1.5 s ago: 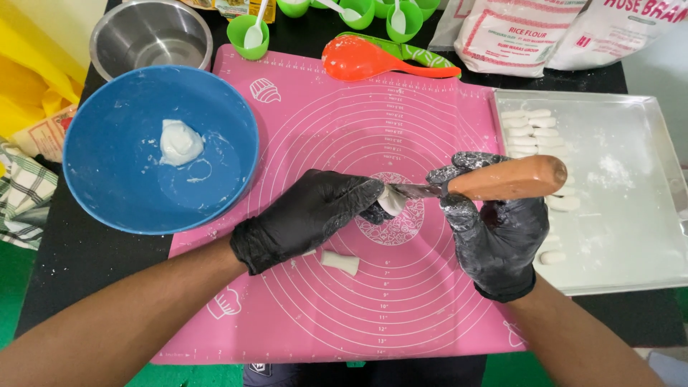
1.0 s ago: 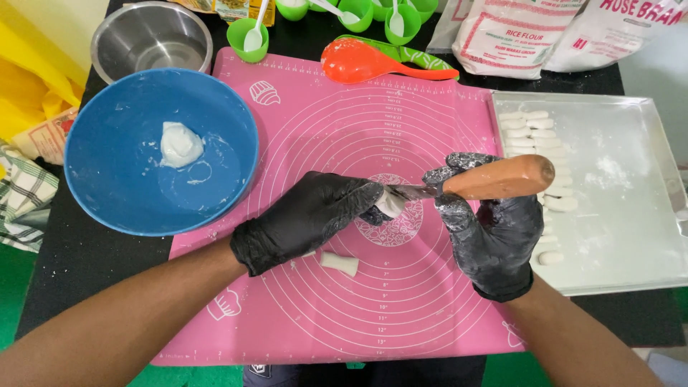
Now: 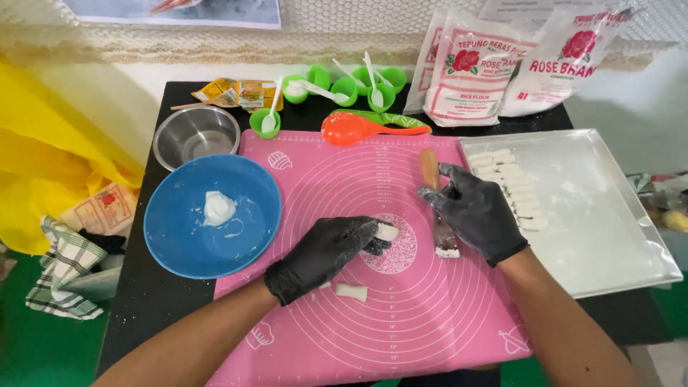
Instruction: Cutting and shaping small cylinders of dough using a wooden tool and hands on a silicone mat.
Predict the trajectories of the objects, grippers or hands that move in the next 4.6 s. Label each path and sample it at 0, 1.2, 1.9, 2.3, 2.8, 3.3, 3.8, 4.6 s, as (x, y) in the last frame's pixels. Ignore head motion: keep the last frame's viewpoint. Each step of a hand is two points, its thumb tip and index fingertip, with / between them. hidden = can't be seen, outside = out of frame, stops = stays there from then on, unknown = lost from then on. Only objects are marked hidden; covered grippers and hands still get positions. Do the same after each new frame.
small white dough cylinder: (386, 231) (487, 200) (537, 143) (511, 134) (509, 137) (505, 124) (533, 138) (508, 137)
left hand: (382, 233)/(391, 227) (449, 195)/(502, 187) (463, 153)/(520, 138) (415, 161)/(446, 123) (427, 164)/(454, 125) (420, 145)/(458, 117) (512, 159)/(548, 141) (506, 147)/(532, 136)
right hand: (426, 199)/(441, 171) (471, 233)/(460, 165) (519, 161)/(556, 153) (498, 153)/(570, 110) (512, 146)/(542, 121) (508, 149)/(559, 121) (526, 150)/(529, 160) (499, 159)/(547, 145)

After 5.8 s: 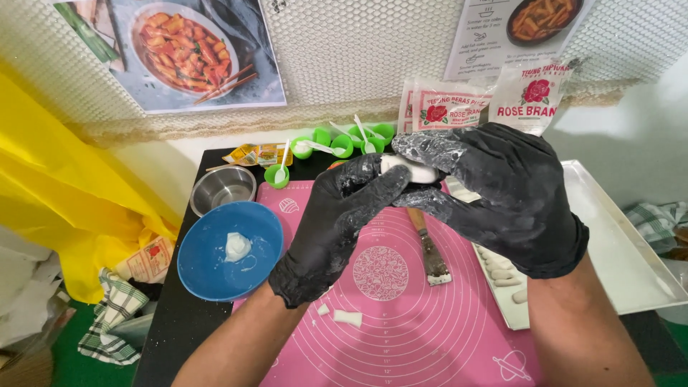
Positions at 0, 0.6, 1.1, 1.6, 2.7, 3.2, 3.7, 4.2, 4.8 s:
small white dough cylinder: (410, 170) (428, 175) (411, 168) (411, 168) (408, 170) (407, 167) (405, 164) (411, 168) (414, 175)
left hand: (404, 176)/(422, 167) (372, 199)/(394, 172) (396, 173)/(423, 171) (394, 168)/(430, 171) (392, 172)/(422, 172) (390, 172)/(424, 167) (385, 171)/(420, 160) (386, 183)/(415, 168) (379, 167)/(432, 162)
right hand: (430, 199)/(442, 179) (416, 187)/(427, 149) (408, 186)/(421, 160) (412, 178)/(417, 145) (447, 189)/(459, 194) (464, 174)/(468, 156) (422, 174)/(433, 174) (417, 178)/(417, 145) (402, 193)/(408, 165)

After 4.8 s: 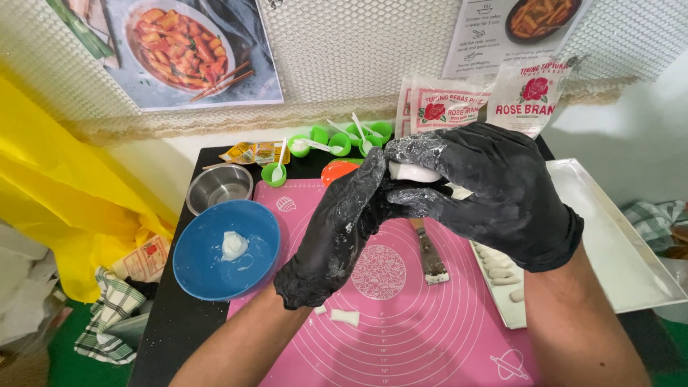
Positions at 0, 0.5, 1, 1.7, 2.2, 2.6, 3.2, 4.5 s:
small white dough cylinder: (414, 172) (416, 174) (418, 174) (413, 173) (411, 174) (409, 169) (406, 162) (397, 159)
left hand: (379, 164)/(431, 159) (381, 168)/(433, 176) (381, 173)/(420, 165) (379, 166)/(427, 160) (379, 172)/(423, 166) (374, 163)/(429, 178) (377, 171)/(410, 162) (393, 169)/(418, 159)
right hand: (401, 191)/(408, 163) (402, 184)/(403, 160) (396, 188)/(396, 159) (397, 184)/(397, 157) (388, 189)/(393, 159) (386, 189)/(406, 138) (408, 177)/(414, 147) (443, 176)/(467, 142)

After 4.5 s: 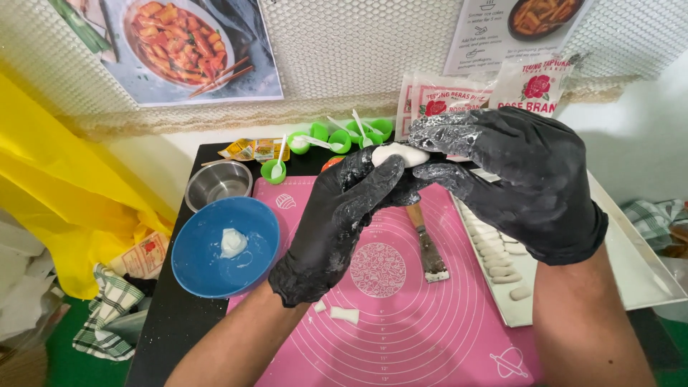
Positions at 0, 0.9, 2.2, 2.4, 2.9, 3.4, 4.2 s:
small white dough cylinder: (400, 156) (400, 163) (413, 160) (412, 160) (411, 172) (414, 165) (412, 150)
left hand: (396, 166)/(422, 156) (401, 171)/(420, 174) (386, 168)/(431, 166) (385, 171)/(429, 166) (381, 169)/(427, 170) (384, 163)/(431, 166) (399, 169)/(392, 130)
right hand: (445, 173)/(471, 140) (440, 173)/(442, 174) (418, 175)/(442, 131) (420, 170)/(427, 136) (416, 177)/(440, 137) (421, 176)/(431, 135) (430, 163)/(442, 152)

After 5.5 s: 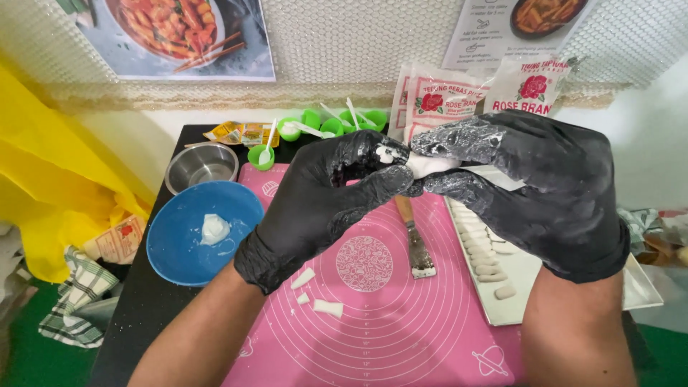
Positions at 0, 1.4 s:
small white dough cylinder: (431, 164) (411, 149)
left hand: (404, 175)/(408, 164) (399, 154)/(416, 153)
right hand: (439, 175)/(450, 174) (411, 153)/(419, 129)

